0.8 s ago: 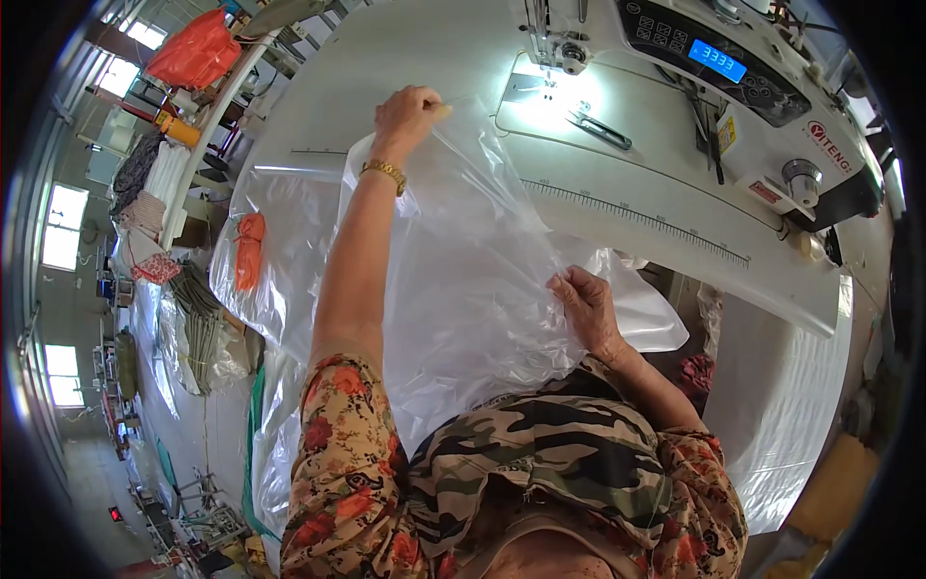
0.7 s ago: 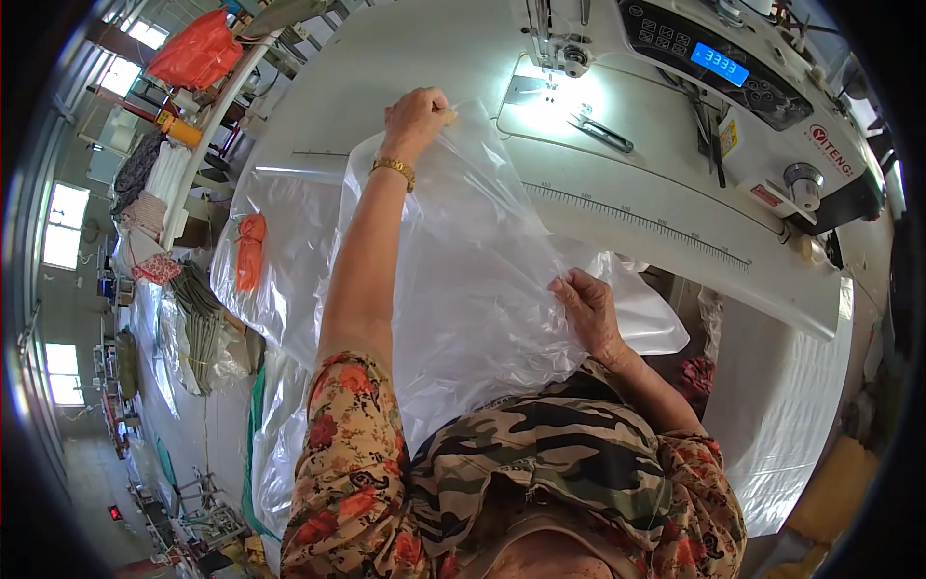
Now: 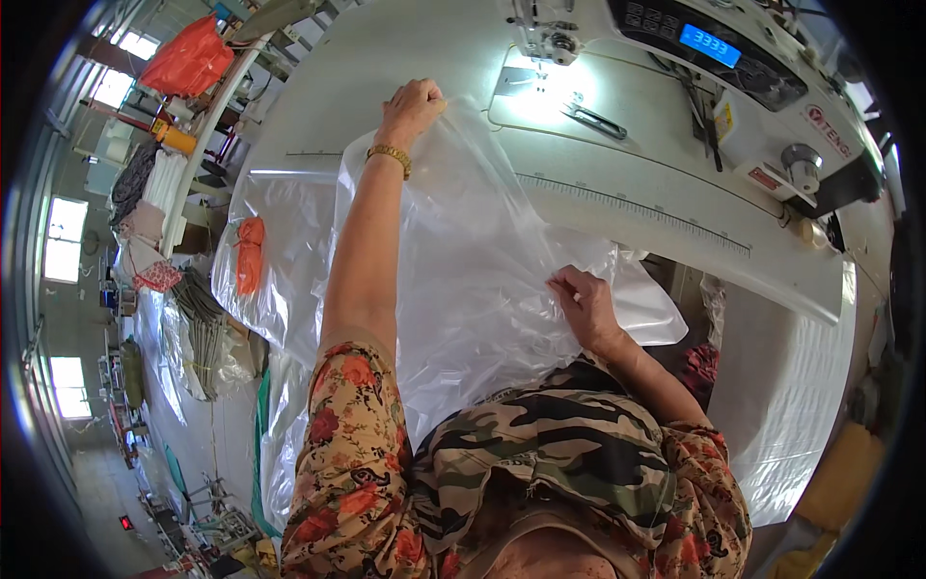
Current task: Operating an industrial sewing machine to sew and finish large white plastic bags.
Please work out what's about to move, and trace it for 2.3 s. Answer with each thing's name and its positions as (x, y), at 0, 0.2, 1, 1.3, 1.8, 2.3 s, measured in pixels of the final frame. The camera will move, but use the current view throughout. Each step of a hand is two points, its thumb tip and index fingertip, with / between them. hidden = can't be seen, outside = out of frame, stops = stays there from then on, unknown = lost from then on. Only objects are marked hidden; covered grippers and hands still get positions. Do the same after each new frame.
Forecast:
large translucent white plastic bag: (457, 272) (455, 274) (485, 337) (483, 343) (475, 333) (474, 318)
left hand: (441, 104)/(436, 103) (440, 100)/(433, 98) (515, 134)/(498, 104) (547, 161)/(526, 154) (543, 150)/(535, 165) (541, 146)/(536, 154)
right hand: (553, 285)/(557, 284) (561, 303)/(560, 288) (553, 152)/(586, 184) (563, 172)/(586, 190) (560, 219)/(560, 182) (552, 204)/(548, 171)

